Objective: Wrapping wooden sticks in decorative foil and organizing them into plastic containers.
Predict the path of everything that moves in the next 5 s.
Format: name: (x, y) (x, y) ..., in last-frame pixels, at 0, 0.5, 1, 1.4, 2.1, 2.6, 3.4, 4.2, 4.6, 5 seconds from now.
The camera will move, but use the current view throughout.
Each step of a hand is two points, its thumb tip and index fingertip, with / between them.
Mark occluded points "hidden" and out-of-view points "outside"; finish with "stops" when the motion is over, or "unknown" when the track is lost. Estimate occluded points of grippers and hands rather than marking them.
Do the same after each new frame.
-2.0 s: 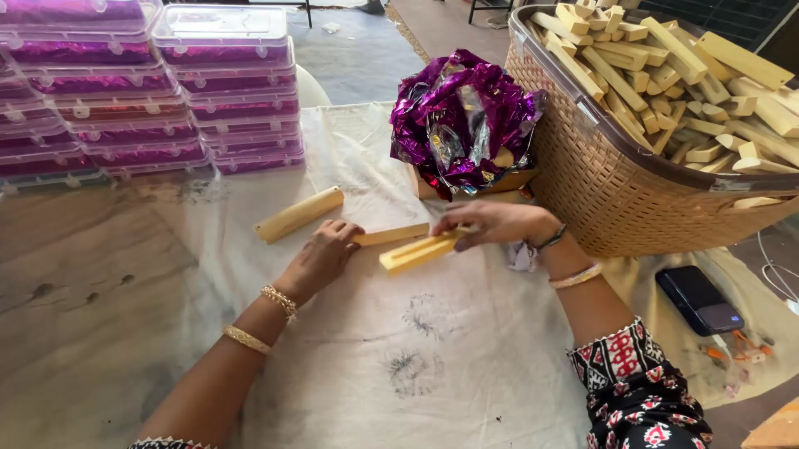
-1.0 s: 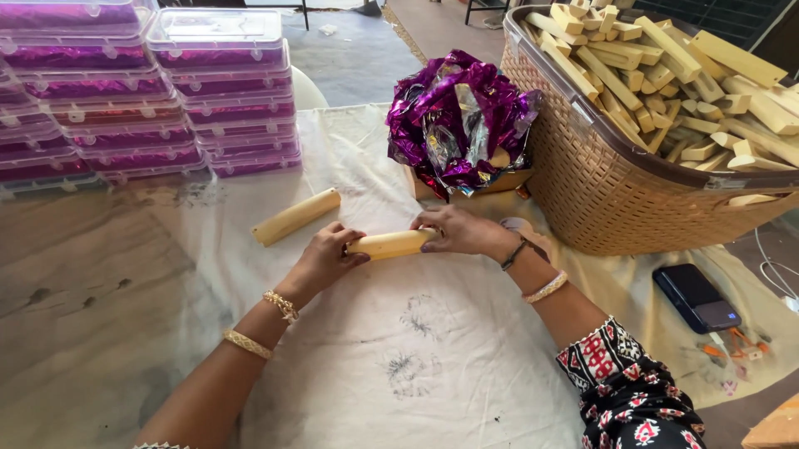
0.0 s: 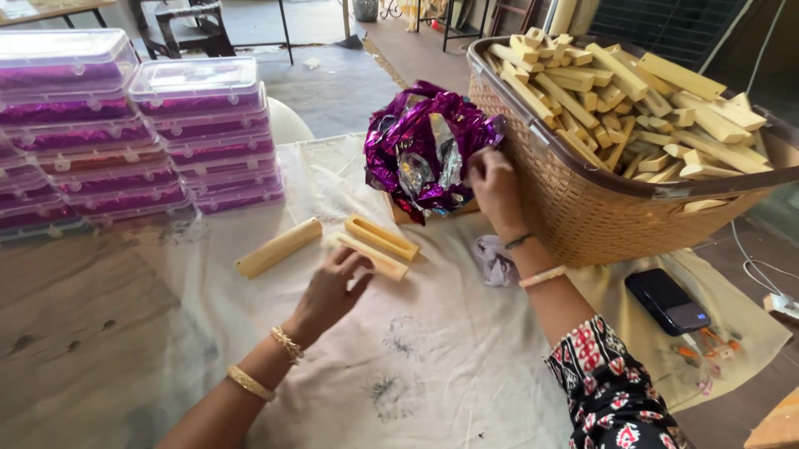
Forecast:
purple and silver foil sheet: hidden hidden hidden hidden hidden hidden (421, 117) (422, 121) (409, 94) (353, 179)
round pale stone: (469, 178) (467, 175) (465, 173) (462, 159) (439, 168) (444, 164) hidden hidden (447, 169) (447, 169)
left hand: (370, 275)/(367, 265) (484, 196)/(477, 182) (435, 167)/(430, 157) (428, 180)/(427, 165) (430, 169)/(437, 145) (429, 187)/(429, 177) (407, 125)/(406, 113) (413, 114)/(411, 111) (383, 69)/(385, 68) (343, 125)/(339, 116)
right hand: (471, 166)/(475, 157) (459, 157)/(457, 135) (457, 192)/(458, 161) (447, 174)/(457, 151) (437, 180)/(432, 155) (443, 165)/(450, 149) (426, 165)/(440, 135) (413, 185)/(422, 156) (419, 185)/(431, 161) (420, 176)/(431, 151)

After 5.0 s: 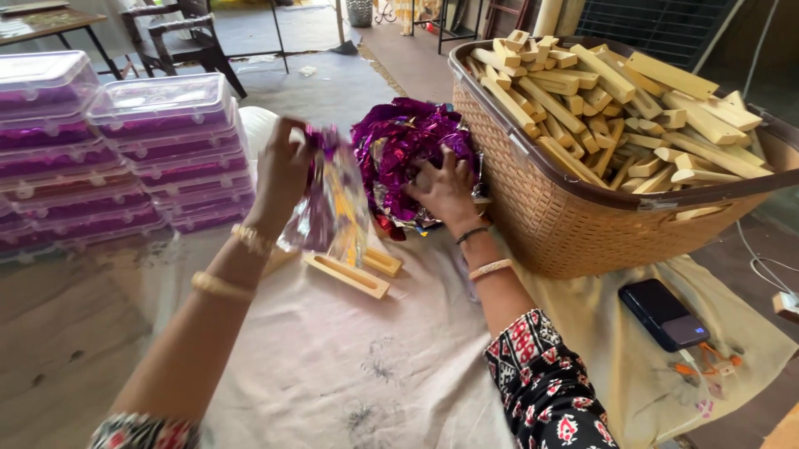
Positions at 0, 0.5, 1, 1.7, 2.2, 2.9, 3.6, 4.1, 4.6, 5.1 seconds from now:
rounded wooden stick: (277, 259) (277, 259) (277, 259) (277, 259) (277, 259) (257, 262) (269, 230) (286, 289) (272, 269) (271, 302)
purple and silver foil sheet: (327, 197) (309, 321) (307, 313) (313, 337) (309, 337) (312, 334) (308, 336) (302, 338) (305, 323) (303, 316)
left hand: (313, 141)/(308, 131) (270, 279)/(266, 267) (272, 286)/(265, 278) (322, 323)/(314, 307) (322, 339)/(294, 283) (317, 339)/(310, 292) (319, 342)/(315, 288) (301, 338)/(306, 298) (276, 327)/(263, 275) (273, 325)/(261, 269)
right hand: (403, 189)/(414, 161) (361, 171)/(370, 160) (312, 251)/(306, 247) (303, 259)/(315, 262) (323, 244)/(329, 239) (292, 256)/(287, 246) (263, 253)/(269, 228) (283, 313)/(280, 285) (271, 301)/(277, 277) (278, 323)/(272, 301)

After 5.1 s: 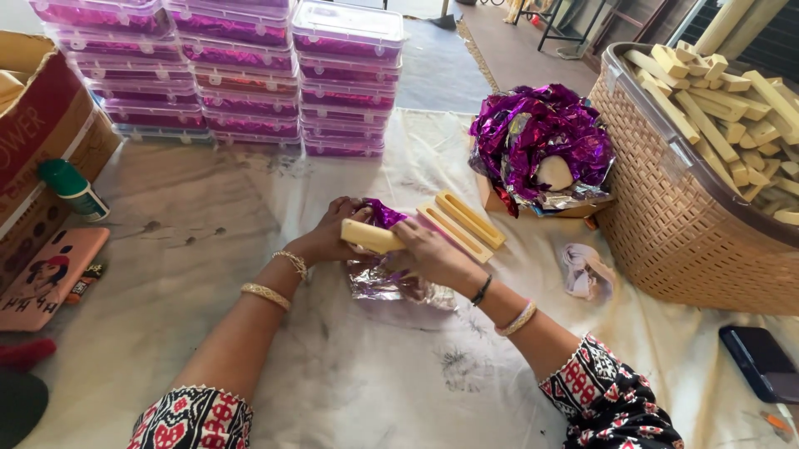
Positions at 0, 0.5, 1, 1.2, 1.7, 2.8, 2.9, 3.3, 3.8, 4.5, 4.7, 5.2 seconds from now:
rounded wooden stick: (381, 239) (391, 242) (396, 243) (394, 241) (395, 240) (397, 243) (396, 243) (399, 240) stops
left hand: (370, 262)/(371, 210) (371, 256)/(372, 212) (365, 253)/(364, 223) (362, 252)/(357, 225) (363, 251)/(360, 225) (363, 252)/(364, 227) (364, 252)/(360, 228) (364, 251)/(365, 227) (363, 252)/(366, 224) (354, 210)/(349, 197) (364, 234)/(372, 200) (364, 239)/(368, 214)
right hand: (394, 257)/(394, 236) (404, 254)/(404, 227) (430, 230)/(419, 218) (431, 227)/(427, 214) (437, 216)/(439, 218) (433, 217)/(443, 210) (436, 217)/(450, 213) (428, 261)/(417, 226) (433, 252)/(424, 220) stops

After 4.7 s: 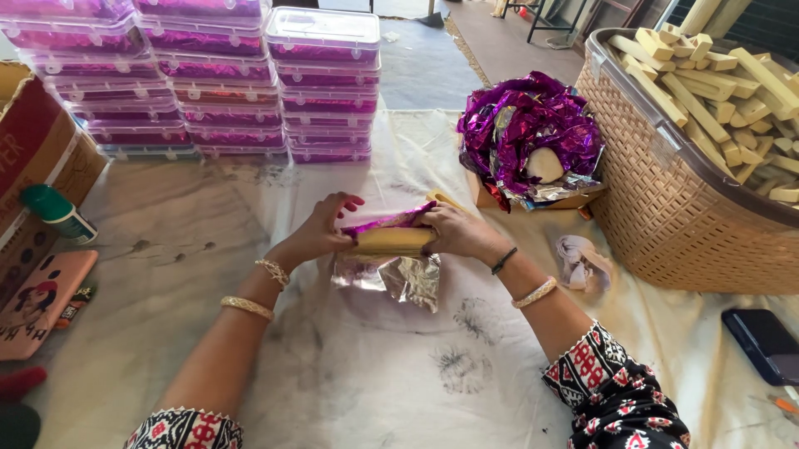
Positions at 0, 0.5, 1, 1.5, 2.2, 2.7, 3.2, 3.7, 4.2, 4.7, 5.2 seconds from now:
purple and silver foil sheet: (391, 259) (392, 256) (395, 247) (389, 259) (387, 270) (388, 270) (386, 265) (388, 260) (391, 251) (380, 240) (388, 254)
left hand: (354, 240)/(359, 205) (354, 244)/(356, 219) (352, 239)/(354, 220) (350, 239)/(353, 224) (341, 247)/(348, 244) (347, 247)/(355, 231) (354, 222)/(349, 214) (338, 238)/(349, 211) (355, 233)/(354, 217) (352, 219)/(350, 210) (354, 217)/(349, 212)
right hand: (423, 253)/(416, 223) (426, 251)/(417, 222) (427, 248)/(422, 221) (429, 242)/(424, 227) (432, 249)/(431, 246) (432, 245)/(430, 237) (422, 235)/(425, 249) (403, 250)/(395, 231) (416, 212)/(421, 205) (394, 246)/(390, 236) (407, 248)/(411, 228)

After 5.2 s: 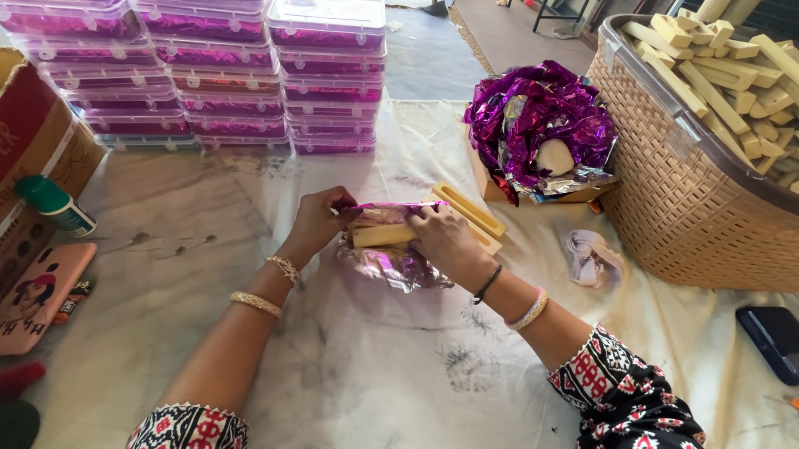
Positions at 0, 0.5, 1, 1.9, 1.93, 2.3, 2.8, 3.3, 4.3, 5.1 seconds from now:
left hand: (358, 212)/(353, 206) (357, 214)/(353, 206) (353, 214)/(353, 206) (358, 230)/(360, 222) (359, 233)/(360, 223) (356, 242)/(369, 237) (360, 245)/(367, 249) (388, 282)/(376, 267) (380, 241)/(385, 215) (369, 240)/(381, 210)
right hand: (412, 243)/(416, 223) (408, 243)/(415, 222) (406, 245)/(413, 221) (423, 245)/(421, 218) (425, 246)/(423, 223) (434, 247)/(431, 241) (414, 241)/(429, 234) (411, 239)/(415, 226) (419, 240)/(416, 226) (429, 246)/(417, 218)

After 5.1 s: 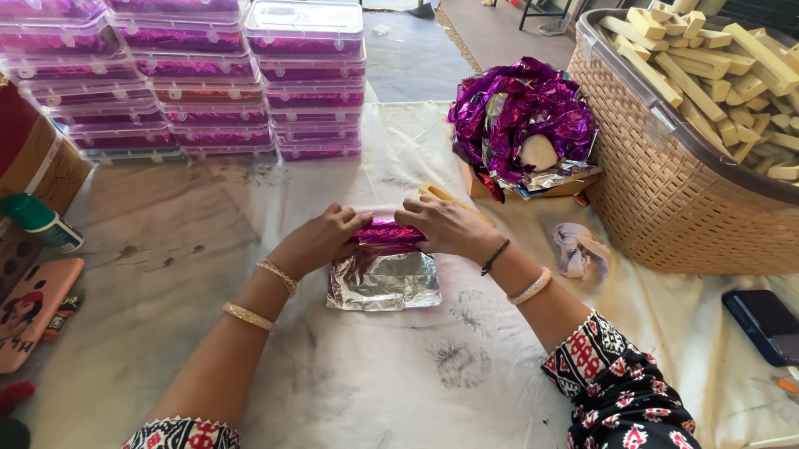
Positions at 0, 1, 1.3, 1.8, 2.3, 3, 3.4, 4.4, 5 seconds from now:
purple and silver foil sheet: (385, 266) (382, 266) (382, 266) (381, 266) (382, 266) (371, 258) (373, 229) (385, 225) (385, 223)
left hand: (357, 243)/(368, 213) (351, 246)/(346, 238) (349, 249)/(354, 233) (341, 248)/(340, 229) (339, 245)/(343, 231) (341, 246)/(344, 231) (329, 246)/(344, 231) (344, 234)/(342, 225) (347, 226)/(339, 216)
right hand: (417, 246)/(403, 219) (419, 247)/(405, 222) (417, 247)/(405, 221) (422, 252)/(401, 222) (432, 240)/(403, 228) (388, 288)/(390, 280) (397, 214)/(390, 202) (419, 216)/(415, 205) (413, 214)/(417, 198)

